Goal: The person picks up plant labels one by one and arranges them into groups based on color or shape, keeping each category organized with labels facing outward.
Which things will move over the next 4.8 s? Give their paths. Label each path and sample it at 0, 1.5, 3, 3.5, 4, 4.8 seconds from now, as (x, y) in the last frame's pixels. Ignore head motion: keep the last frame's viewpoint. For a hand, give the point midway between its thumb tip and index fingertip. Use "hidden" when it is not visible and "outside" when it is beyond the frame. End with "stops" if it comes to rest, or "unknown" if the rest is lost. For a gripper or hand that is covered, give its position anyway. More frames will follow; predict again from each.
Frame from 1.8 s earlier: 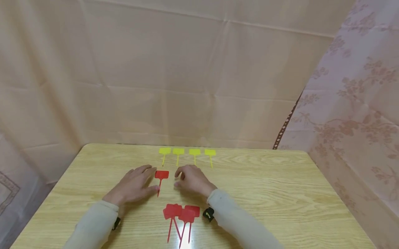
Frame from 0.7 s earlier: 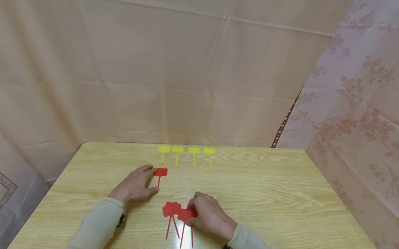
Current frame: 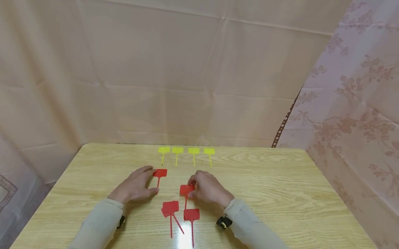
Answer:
red plant label: (186, 192) (179, 174) stops
left hand: (158, 180) (160, 179) (179, 181) stops
right hand: (188, 191) (187, 189) (193, 227) (195, 221) (196, 217) (193, 207)

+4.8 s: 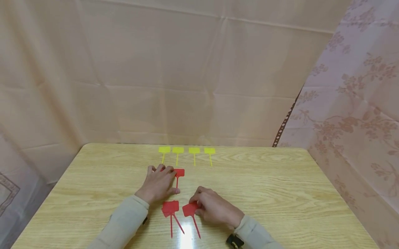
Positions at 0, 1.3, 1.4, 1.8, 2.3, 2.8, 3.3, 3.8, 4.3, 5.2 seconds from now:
red plant label: (191, 210) (191, 214) (192, 215) (193, 207) (197, 180) (197, 173) stops
left hand: (179, 183) (179, 182) (179, 182) (179, 183) (179, 183) (179, 183) (179, 183) (179, 183) (180, 182) (198, 182)
right hand: (193, 207) (195, 212) (195, 212) (195, 200) (201, 176) (198, 173) (198, 173) (199, 173) (193, 192) (168, 213)

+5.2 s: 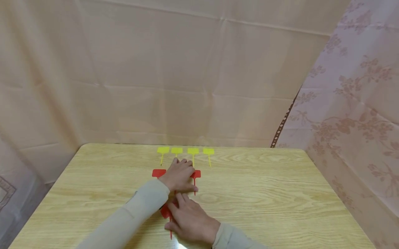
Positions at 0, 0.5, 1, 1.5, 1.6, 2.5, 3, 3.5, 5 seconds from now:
red plant label: (168, 210) (174, 219) (179, 221) (186, 216) (187, 215) (213, 176) stops
red plant label: (165, 214) (170, 223) (176, 226) (186, 228) (186, 228) (186, 228) (186, 228) (186, 228) (188, 235)
left hand: (197, 182) (196, 184) (196, 184) (196, 184) (196, 184) (197, 183) (197, 182) (197, 182) (213, 185)
right hand: (166, 213) (173, 220) (178, 223) (184, 217) (186, 214) (214, 175) (212, 174) (214, 175) (186, 239)

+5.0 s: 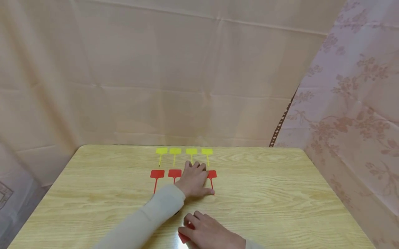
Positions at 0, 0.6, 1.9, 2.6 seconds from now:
red plant label: (186, 235) (196, 239) (228, 176) hidden
right hand: (184, 239) (195, 241) (226, 176) unknown

